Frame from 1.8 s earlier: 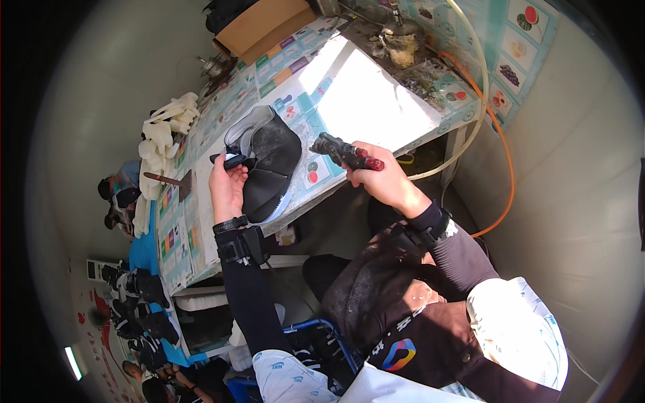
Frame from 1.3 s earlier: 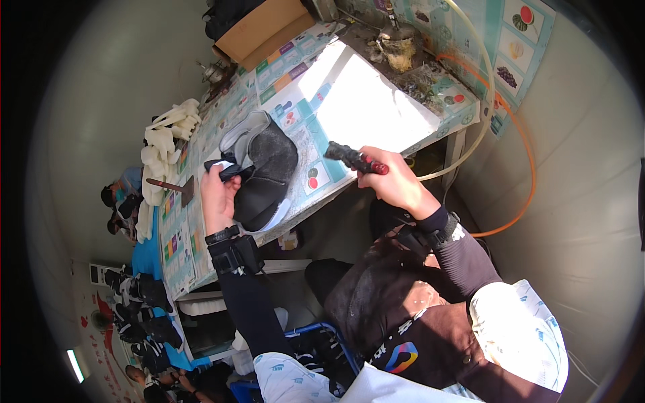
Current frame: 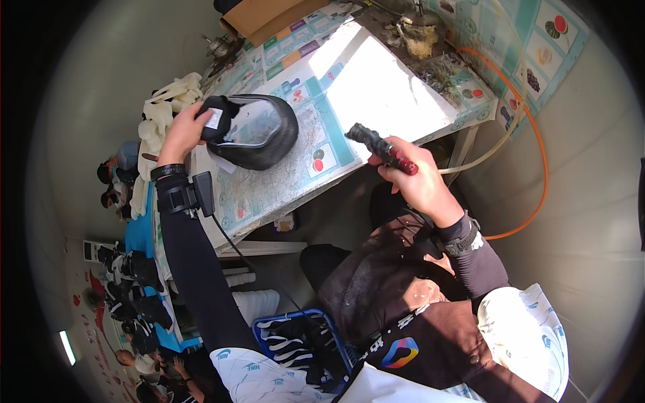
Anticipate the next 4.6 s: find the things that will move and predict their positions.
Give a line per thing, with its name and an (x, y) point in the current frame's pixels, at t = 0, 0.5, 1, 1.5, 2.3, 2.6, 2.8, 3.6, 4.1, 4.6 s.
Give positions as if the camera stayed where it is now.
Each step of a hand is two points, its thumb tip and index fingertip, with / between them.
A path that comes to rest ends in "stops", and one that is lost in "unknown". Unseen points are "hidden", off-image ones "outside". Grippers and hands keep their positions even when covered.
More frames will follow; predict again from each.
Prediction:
glue spray gun with red knobs: (380, 147) (345, 188) (353, 185) (349, 154) (368, 145) (391, 69) (381, 84) (389, 85) stops
black shoe upper with grey lining: (252, 131) (255, 135) (253, 137) (255, 138) (240, 140) (262, 191) (273, 240) (307, 354) (342, 360) hidden
left hand: (215, 107)/(215, 106) (223, 109)/(222, 104) (218, 113)/(220, 105) (223, 117)/(224, 108) (206, 123)/(206, 118) (205, 181)/(215, 190) (189, 232)/(200, 232) (285, 336)/(297, 339) (329, 366)/(335, 368) (352, 359)/(350, 363)
right hand: (381, 169)/(381, 155) (359, 193)/(356, 180) (368, 189)/(364, 176) (361, 175)/(356, 162) (373, 165)/(360, 151) (391, 77)/(385, 50) (372, 100)/(362, 77) (364, 154)/(349, 146) (338, 188)/(328, 179) (308, 232)/(301, 226)

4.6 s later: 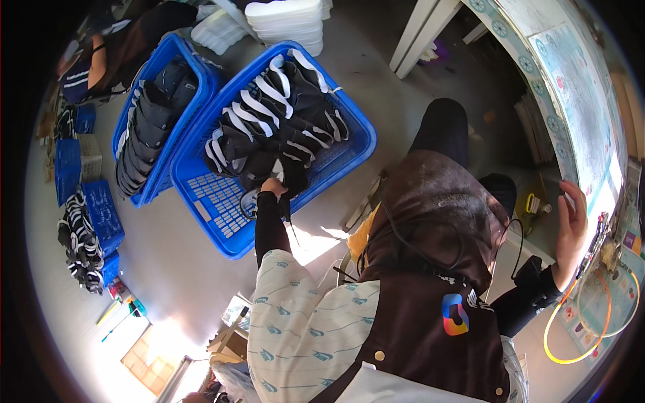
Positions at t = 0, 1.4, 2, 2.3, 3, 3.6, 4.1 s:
glue spray gun with red knobs: (601, 234) (601, 234) (601, 234) (601, 234) (601, 234) (614, 223) (610, 230)
black shoe upper with white lining: (264, 176) (511, 193) (552, 213) (548, 169) (598, 122) (593, 111) (595, 112)
left hand: (284, 183)/(275, 183) (498, 148)/(498, 150) (532, 117)/(533, 103) (564, 105)/(563, 101) (611, 93)/(609, 92) (604, 87)/(604, 85) (605, 89)/(605, 90)
right hand: (564, 196)/(564, 182) (539, 198)/(540, 198) (567, 203)/(587, 188) (596, 197)/(603, 186) (597, 201)/(592, 198) (606, 230)/(606, 223) (601, 239)/(604, 231)

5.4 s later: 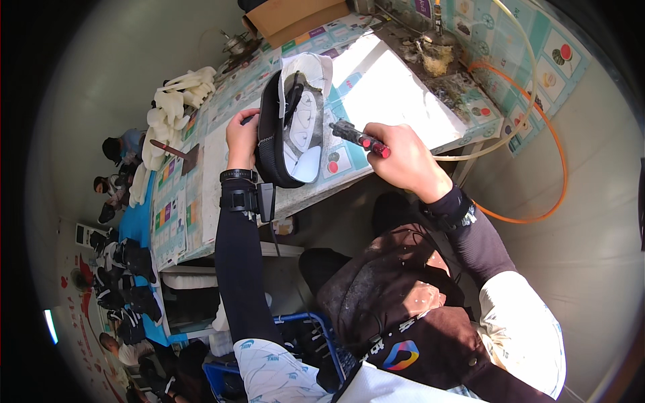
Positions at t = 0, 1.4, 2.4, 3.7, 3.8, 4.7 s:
glue spray gun with red knobs: (359, 138) (338, 147) (338, 154) (343, 164) (350, 154) (329, 135)
black shoe upper with white lining: (294, 121) (282, 118) (277, 153) (275, 185) (274, 190) (278, 157)
left hand: (258, 111)/(259, 109) (246, 112)/(245, 105) (236, 136)/(231, 118) (242, 142)/(248, 151) (235, 143)/(240, 148) (239, 127)/(245, 129)
right hand: (377, 151)/(368, 145) (359, 150)/(356, 148) (354, 165)/(348, 163) (360, 174)/(352, 167) (361, 167)/(356, 160) (343, 153)/(340, 147)

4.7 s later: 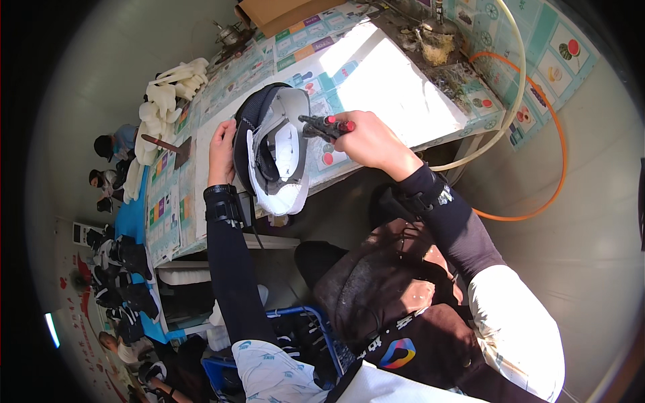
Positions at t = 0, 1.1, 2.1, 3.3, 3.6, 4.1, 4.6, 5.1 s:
glue spray gun with red knobs: (324, 126) (334, 125) (374, 128) (358, 123) (328, 127) (302, 148) (313, 139) (320, 129)
black shoe upper with white lining: (272, 149) (274, 150) (262, 143) (236, 134) (242, 127) (247, 126) (238, 127) (229, 103)
left hand: (231, 119)/(238, 121) (231, 122)/(238, 123) (195, 131)/(203, 138) (265, 97)/(261, 93) (274, 91)/(268, 92) (277, 91)/(270, 94) (252, 88)/(248, 88) (267, 98)/(261, 92)
right hand: (339, 145)/(336, 138) (347, 144)/(347, 145) (373, 151)/(366, 141) (360, 136)/(361, 130) (338, 135)/(336, 129) (327, 148)/(323, 140) (327, 152)/(324, 142) (329, 140)/(328, 130)

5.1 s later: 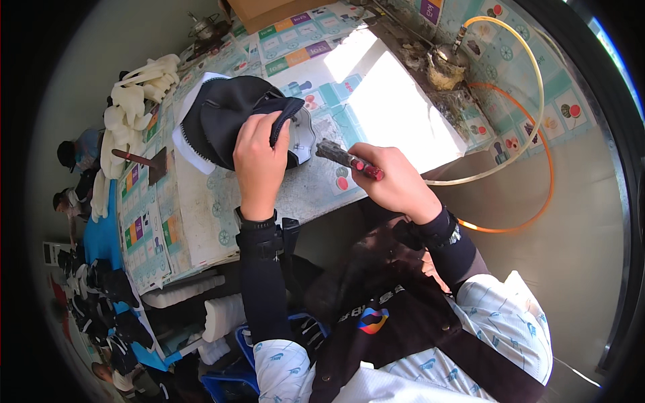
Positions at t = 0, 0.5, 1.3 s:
glue spray gun with red knobs: (348, 159) (348, 160) (337, 187)
black shoe upper with white lining: (240, 123) (244, 128) (240, 185)
left hand: (287, 120)/(279, 111) (288, 132)/(280, 124) (274, 228)/(255, 202)
right hand: (358, 172)/(355, 160) (355, 174)/(358, 162) (353, 192)/(355, 187)

